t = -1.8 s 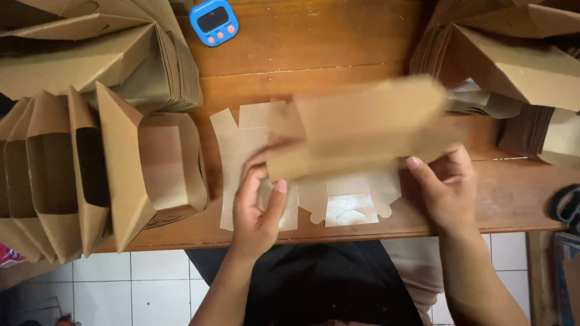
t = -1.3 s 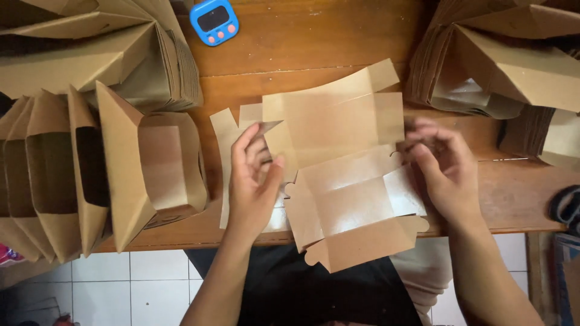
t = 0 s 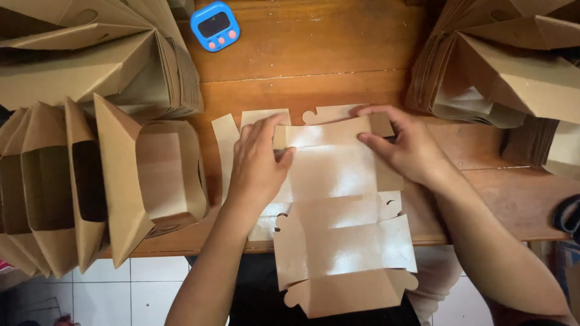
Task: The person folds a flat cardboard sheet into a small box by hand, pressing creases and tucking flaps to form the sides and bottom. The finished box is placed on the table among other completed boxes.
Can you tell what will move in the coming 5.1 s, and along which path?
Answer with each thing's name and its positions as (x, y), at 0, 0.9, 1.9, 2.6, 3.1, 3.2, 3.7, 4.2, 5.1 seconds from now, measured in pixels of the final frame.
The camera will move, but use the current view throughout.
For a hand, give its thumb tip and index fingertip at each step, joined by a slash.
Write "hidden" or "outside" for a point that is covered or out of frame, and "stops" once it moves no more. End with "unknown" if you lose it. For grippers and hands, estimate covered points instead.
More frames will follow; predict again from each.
brown cardboard box blank: (337, 206) (339, 225) (341, 195) (330, 208) (345, 156) (353, 155) (342, 152) (338, 143) (304, 148)
left hand: (290, 153)/(284, 118) (336, 192)/(338, 159) (293, 163)/(285, 143) (292, 181)/(291, 171) (295, 167)/(268, 137) (315, 175)/(284, 137) (387, 223)/(372, 184) (345, 196)/(343, 181) (330, 204)/(325, 206)
right hand: (356, 136)/(354, 110) (341, 174)/(339, 152) (393, 137)/(402, 106) (358, 183)/(353, 173) (398, 131)/(398, 125) (389, 138)/(392, 133) (379, 145)/(402, 164) (382, 175)/(411, 152) (364, 204)/(346, 199)

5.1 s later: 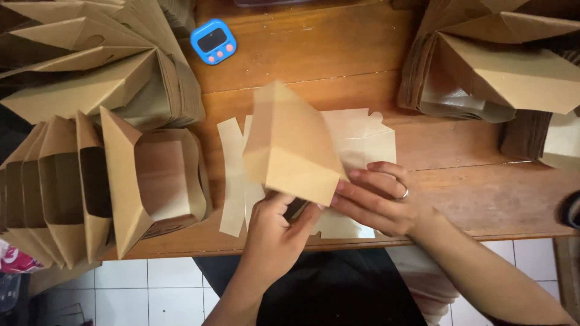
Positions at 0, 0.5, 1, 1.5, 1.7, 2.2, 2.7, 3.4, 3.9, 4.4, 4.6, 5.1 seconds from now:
brown cardboard box blank: (292, 149) (291, 142) (289, 142) (279, 159) (278, 170) (280, 169) (292, 174) (300, 183) (301, 188) (315, 199) (311, 208) (308, 170)
left hand: (319, 202)/(315, 205) (318, 198)/(317, 199) (318, 192)/(321, 186) (318, 188)/(319, 191) (307, 178)/(300, 152) (309, 184)/(322, 194) (339, 205)/(339, 189) (345, 210)/(350, 185) (351, 219)/(349, 195) (358, 248)/(362, 231) (357, 254)/(360, 237) (304, 197)/(307, 188)
right hand: (351, 201)/(333, 197) (341, 197)/(325, 193) (348, 193)/(328, 187) (335, 207)/(330, 176) (329, 245)/(322, 186) (371, 240)/(338, 183) (344, 213)/(364, 201) (363, 200)/(375, 195) (366, 202)/(382, 197) (382, 210)/(392, 202) (373, 205)/(376, 208) (359, 190)/(366, 182)

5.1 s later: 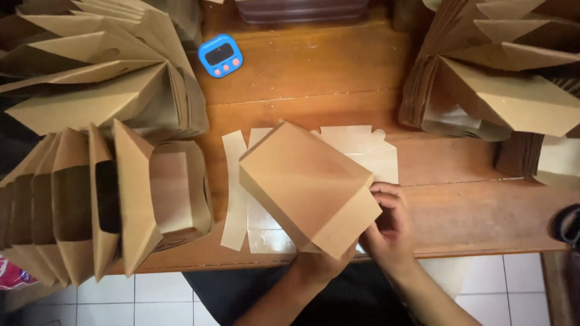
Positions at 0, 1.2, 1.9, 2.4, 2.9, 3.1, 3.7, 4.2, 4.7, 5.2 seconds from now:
brown cardboard box blank: (310, 186) (326, 173) (315, 172) (312, 167) (311, 170) (313, 170) (310, 171) (305, 195) (309, 192) (313, 189)
left hand: (304, 212)/(307, 203) (339, 252)/(328, 215) (362, 203)/(360, 198) (358, 191)/(362, 189) (362, 194)/(357, 190) (361, 196)/(359, 195) (357, 198)/(355, 198) (350, 206)/(349, 199) (353, 210)/(348, 199) (355, 208)/(351, 206)
right hand: (363, 208)/(370, 200) (366, 212)/(367, 212) (384, 193)/(381, 181) (378, 183)/(378, 179) (374, 187)/(379, 184) (375, 190)/(376, 186) (364, 197)/(372, 192) (367, 202)/(373, 200) (374, 199)/(374, 195) (374, 197)/(380, 196)

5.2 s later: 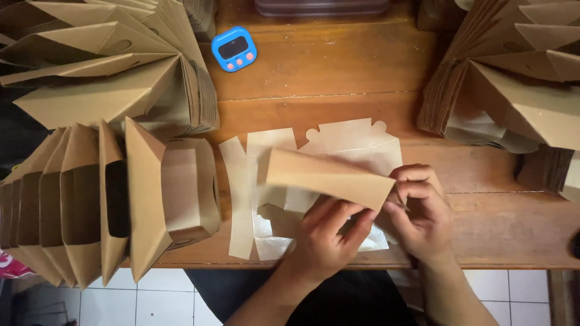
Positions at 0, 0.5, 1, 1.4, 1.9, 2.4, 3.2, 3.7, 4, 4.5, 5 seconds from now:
brown cardboard box blank: (326, 188) (326, 189) (323, 184) (322, 191) (322, 198) (323, 219) (310, 225) (317, 214) (322, 202) (329, 197) (321, 190)
left hand: (371, 211)/(367, 208) (373, 208)/(370, 203) (369, 202)/(370, 202) (370, 210)/(365, 209) (376, 226)/(366, 218) (379, 235)/(374, 218) (361, 242)/(354, 227) (368, 239)/(366, 219) (372, 227)/(372, 223) (379, 217)/(375, 200) (372, 205)/(375, 189)
right hand: (390, 200)/(395, 199) (388, 197)/(391, 192) (381, 196)/(388, 193) (381, 206)/(385, 205) (382, 225)/(385, 224) (388, 227)/(391, 224) (376, 229)/(383, 229) (380, 231)/(381, 223) (387, 225)/(390, 215) (398, 214)/(396, 209) (382, 208)/(382, 201)

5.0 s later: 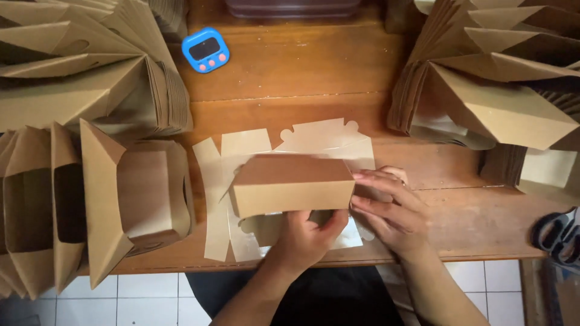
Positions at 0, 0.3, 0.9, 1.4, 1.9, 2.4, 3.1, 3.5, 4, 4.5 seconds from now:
brown cardboard box blank: (293, 190) (313, 191) (343, 203) (290, 173) (280, 187) (275, 180) (266, 188) (265, 188) (275, 189) (273, 191)
left hand: (342, 203)/(345, 188) (362, 212)/(358, 182) (317, 266)/(260, 189) (250, 186)/(250, 169) (319, 248)/(325, 228) (310, 199)/(317, 199) (305, 199)/(306, 205) (303, 204)/(304, 215) (318, 213)/(322, 211) (310, 204)/(307, 201)
right hand: (352, 206)/(352, 199) (366, 203)/(380, 198) (402, 144)/(403, 142) (324, 271)/(317, 238) (331, 247)/(340, 238) (323, 232)/(330, 218) (341, 235)/(328, 217) (332, 231)/(318, 218) (349, 220)/(336, 211) (356, 228)/(330, 208)

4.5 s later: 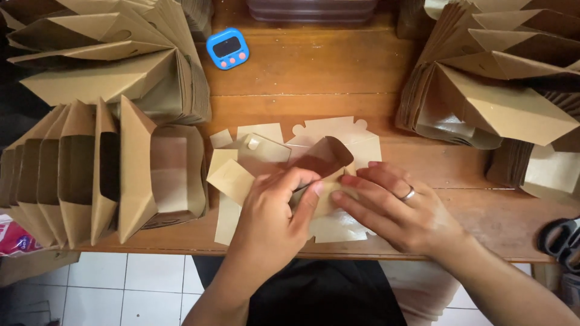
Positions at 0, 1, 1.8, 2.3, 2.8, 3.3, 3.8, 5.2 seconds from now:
brown cardboard box blank: (285, 174) (320, 146) (316, 144) (326, 153) (323, 146) (319, 150) (319, 147) (318, 155)
left hand: (319, 188)/(317, 187) (334, 190)/(332, 167) (324, 191)/(328, 184) (345, 201)/(348, 188) (335, 197)/(341, 186) (339, 201)/(345, 188) (339, 198)/(342, 183) (346, 193)/(341, 199)
right hand: (362, 211)/(338, 192) (352, 219)/(354, 196) (353, 201)/(341, 191) (357, 201)/(365, 188) (353, 198)/(365, 185) (352, 189)/(367, 181) (354, 184)/(369, 179) (364, 186)/(366, 180)

